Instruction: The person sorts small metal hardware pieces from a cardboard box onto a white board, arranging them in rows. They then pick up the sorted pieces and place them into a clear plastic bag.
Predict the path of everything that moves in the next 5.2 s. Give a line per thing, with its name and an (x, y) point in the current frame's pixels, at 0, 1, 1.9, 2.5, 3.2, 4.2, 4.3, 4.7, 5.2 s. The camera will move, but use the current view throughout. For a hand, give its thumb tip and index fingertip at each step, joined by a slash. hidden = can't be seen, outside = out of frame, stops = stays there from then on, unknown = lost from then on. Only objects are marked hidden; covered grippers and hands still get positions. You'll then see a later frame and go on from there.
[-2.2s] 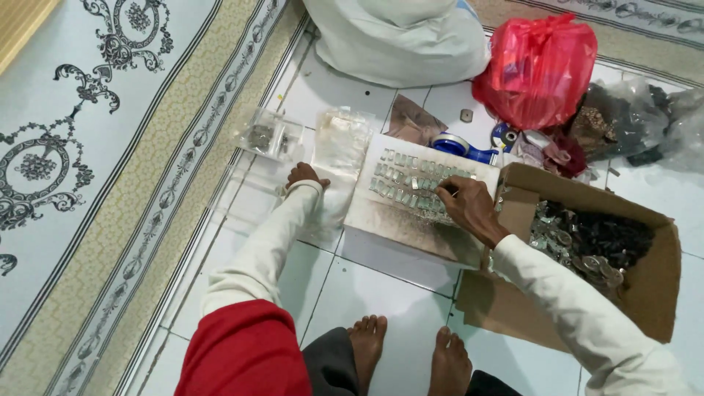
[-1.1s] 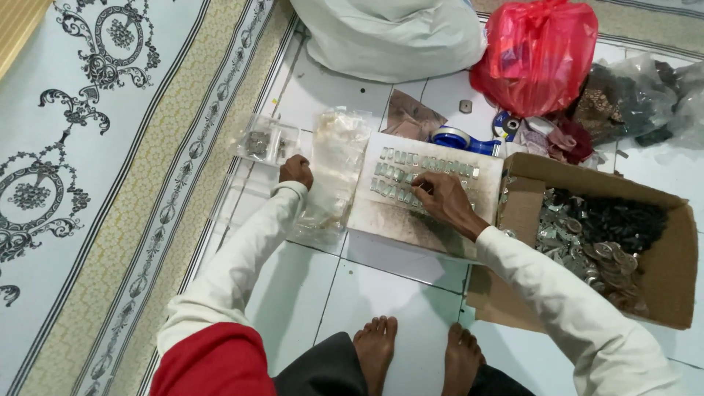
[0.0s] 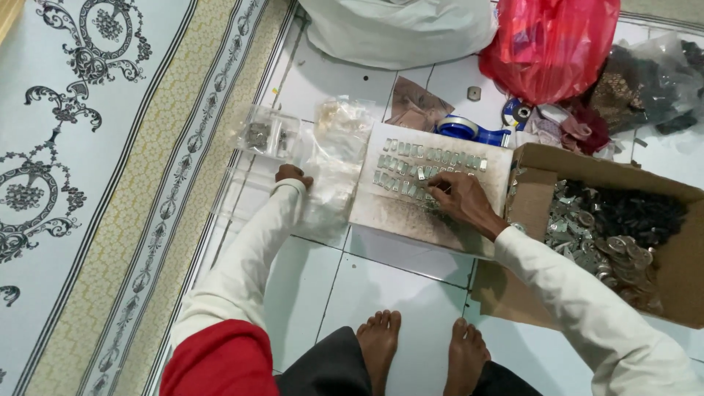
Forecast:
clear plastic bag: (330, 181) (346, 166) (353, 220) (358, 224) (358, 215) (362, 211) stops
left hand: (309, 177)/(302, 173) (328, 152)/(326, 146) (355, 214)/(349, 215) (366, 209)/(351, 202) (346, 201)/(347, 195) (358, 198)/(359, 192) stops
right hand: (429, 188)/(426, 183) (377, 188)/(379, 174) (353, 224)/(364, 221) (364, 212)/(366, 204) (373, 214)/(365, 212) (475, 158)/(492, 163) (471, 161)/(489, 163) (469, 164)/(479, 158) (475, 168)/(479, 165)

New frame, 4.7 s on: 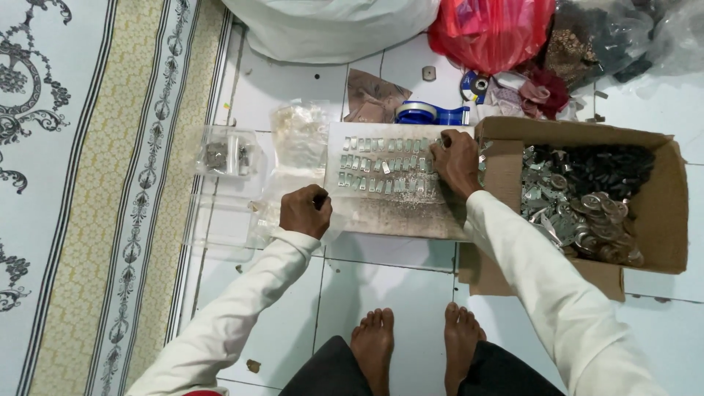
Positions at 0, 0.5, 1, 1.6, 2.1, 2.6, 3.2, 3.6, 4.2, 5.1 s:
clear plastic bag: (334, 215) (332, 215) (333, 213) (353, 202) (349, 199) (359, 200) (355, 200) (356, 200) (358, 199) (365, 192)
small rectangular metal piece: (443, 142) (441, 144) (439, 144) (361, 183) hidden hidden hidden hidden hidden hidden
left hand: (326, 200)/(325, 196) (323, 202)/(322, 197) (325, 201)/(324, 195) (338, 184)/(336, 179) (331, 174)/(330, 172) (340, 180)/(340, 176) (336, 179)/(336, 176) (338, 179)/(338, 177) (339, 178)/(341, 176) (347, 172)/(347, 168)
right hand: (431, 147)/(441, 139) (439, 149)/(443, 145) (440, 151)/(441, 146) (368, 188)/(361, 178) (400, 128)/(395, 121) (405, 149)/(426, 141) (422, 146)/(432, 142) (424, 149)/(433, 140) (425, 148)/(427, 140) (373, 172)/(362, 159)

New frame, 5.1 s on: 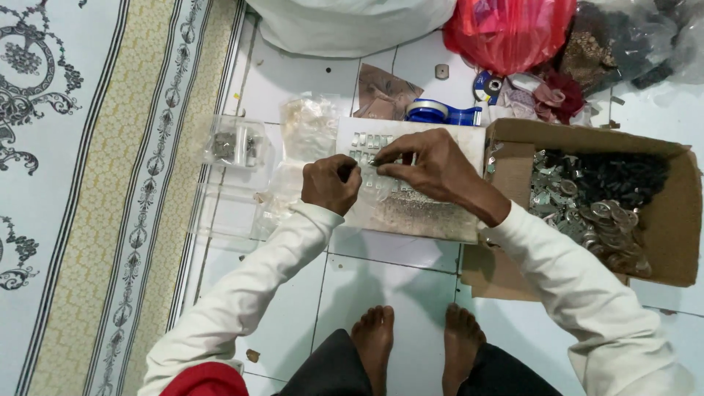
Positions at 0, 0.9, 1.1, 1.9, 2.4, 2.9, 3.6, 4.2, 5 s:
clear plastic bag: (372, 189) (365, 189) (367, 188) (367, 183) (363, 182) (355, 184) (355, 189) (356, 188) (358, 183)
left hand: (355, 168)/(355, 164) (346, 169)/(345, 167) (347, 168)/(348, 167) (346, 165)/(347, 162) (345, 162)/(345, 158) (336, 165)/(336, 161) (333, 167)/(334, 165) (333, 167)/(334, 165) (336, 161)/(337, 158)
right hand: (382, 169)/(371, 155) (394, 147)/(415, 149) (386, 147)/(401, 143) (405, 125)/(403, 114) (386, 140)/(381, 135) (370, 145)/(389, 136) (396, 145)/(402, 144) (397, 146)/(400, 144) (369, 135)/(368, 131)

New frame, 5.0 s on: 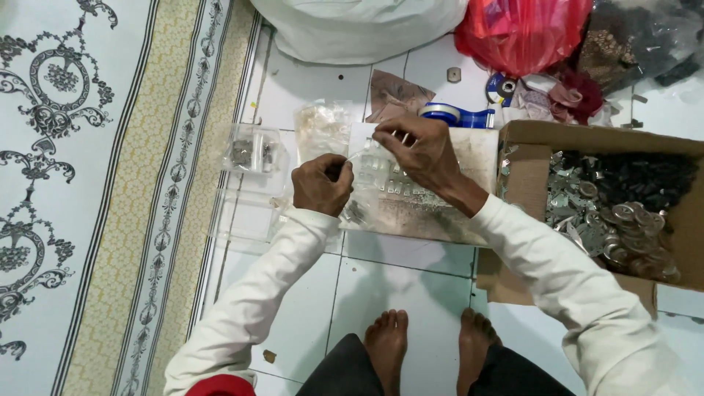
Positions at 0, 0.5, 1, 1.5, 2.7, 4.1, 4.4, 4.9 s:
clear plastic bag: (367, 186) (364, 191) (358, 195) (357, 193) (359, 195) (414, 184) (418, 190) (416, 192)
left hand: (346, 164)/(347, 161) (343, 167)/(344, 164) (336, 170)/(338, 168) (337, 171)/(339, 169) (336, 172)/(338, 170) (388, 159)/(387, 158) (388, 163)/(387, 161) (398, 161)/(396, 157)
right hand: (378, 138)/(376, 134) (408, 157)/(416, 158) (380, 142)/(386, 139) (378, 143)/(388, 141) (422, 126)/(421, 123) (465, 174)/(464, 171) (478, 141)/(487, 128) (418, 175)/(415, 174)

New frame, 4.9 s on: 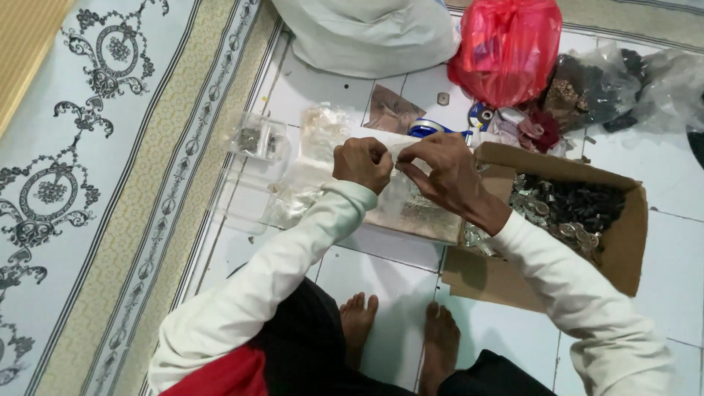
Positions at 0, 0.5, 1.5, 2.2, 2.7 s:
clear plastic bag: (398, 181) (397, 172) (393, 171) stops
left hand: (386, 154)/(385, 151) (374, 153)/(374, 150) stops
right hand: (401, 162)/(399, 159) (428, 149)/(427, 142) (417, 174)/(426, 165) stops

